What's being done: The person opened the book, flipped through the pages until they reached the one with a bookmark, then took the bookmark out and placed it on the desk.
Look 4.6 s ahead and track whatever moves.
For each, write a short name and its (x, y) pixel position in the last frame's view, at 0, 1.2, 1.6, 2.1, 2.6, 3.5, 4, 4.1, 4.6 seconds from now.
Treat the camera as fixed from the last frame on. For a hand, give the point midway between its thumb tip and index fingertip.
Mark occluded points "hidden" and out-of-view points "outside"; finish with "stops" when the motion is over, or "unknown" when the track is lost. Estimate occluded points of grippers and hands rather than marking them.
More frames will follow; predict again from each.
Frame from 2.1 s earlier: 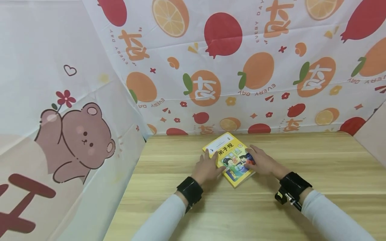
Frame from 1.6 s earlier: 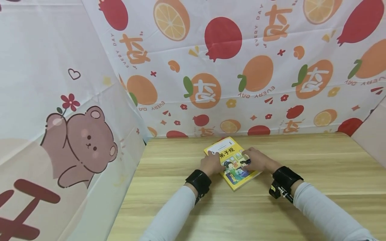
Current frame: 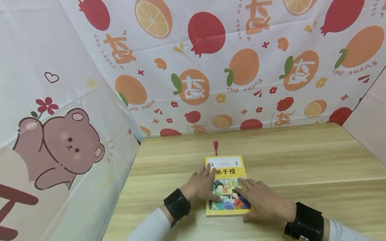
yellow children's book: (227, 185) (228, 183) (227, 182) (226, 182) (212, 183) stops
left hand: (209, 185) (218, 203) (220, 192) (197, 192) (192, 196) (200, 196) (203, 199) (205, 199) (210, 199)
right hand: (229, 205) (233, 207) (223, 194) (227, 193) (231, 203) (230, 203) (230, 202) (231, 202) (230, 195)

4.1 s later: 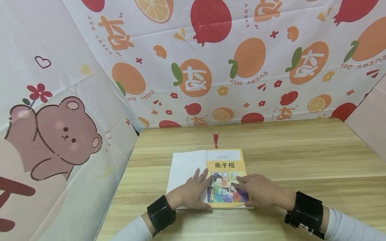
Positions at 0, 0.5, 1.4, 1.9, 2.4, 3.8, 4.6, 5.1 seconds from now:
left hand: (203, 194) (209, 193) (198, 179) (196, 190) (198, 191) (208, 195) (196, 185) (196, 191)
right hand: (230, 197) (230, 190) (226, 188) (229, 198) (230, 199) (221, 182) (226, 193) (229, 198)

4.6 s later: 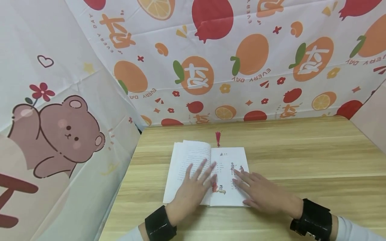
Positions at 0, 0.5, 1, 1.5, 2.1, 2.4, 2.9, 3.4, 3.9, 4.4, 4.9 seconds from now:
left hand: (198, 183) (198, 189) (197, 190) (197, 191) (208, 192) (202, 177) (186, 184) (198, 188) (199, 188) (199, 189) (208, 192)
right hand: (228, 192) (231, 197) (231, 196) (230, 197) (219, 178) (221, 173) (229, 194) (230, 195) (230, 194) (229, 196) (231, 192)

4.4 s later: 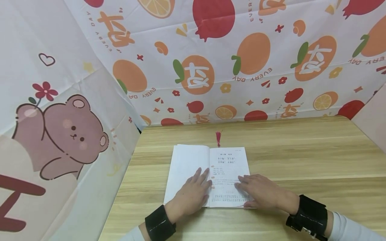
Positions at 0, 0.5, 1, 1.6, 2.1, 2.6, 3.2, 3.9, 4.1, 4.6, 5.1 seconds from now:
left hand: (200, 189) (208, 193) (206, 187) (197, 187) (201, 191) (202, 191) (208, 191) (207, 188) (202, 179) (186, 186) (195, 189)
right hand: (230, 197) (231, 193) (221, 183) (232, 194) (234, 198) (233, 197) (234, 194) (220, 177) (224, 175) (231, 193) (232, 196)

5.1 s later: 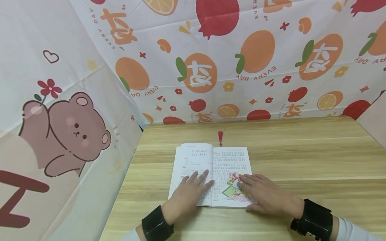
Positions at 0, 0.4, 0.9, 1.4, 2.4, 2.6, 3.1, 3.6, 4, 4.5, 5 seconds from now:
left hand: (194, 188) (200, 189) (200, 191) (200, 191) (202, 178) (196, 183) (203, 191) (203, 190) (204, 190) (206, 192) (210, 196)
right hand: (232, 197) (232, 197) (232, 198) (232, 196) (225, 181) (228, 193) (231, 199) (231, 199) (231, 199) (230, 198) (226, 188)

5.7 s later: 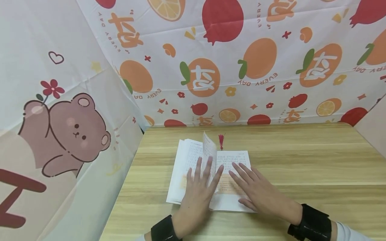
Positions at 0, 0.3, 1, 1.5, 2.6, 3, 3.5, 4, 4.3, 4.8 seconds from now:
left hand: (204, 181) (199, 192) (201, 191) (201, 191) (210, 192) (206, 180) (205, 194) stops
right hand: (223, 187) (230, 201) (232, 201) (233, 202) (218, 186) (226, 187) (230, 201) stops

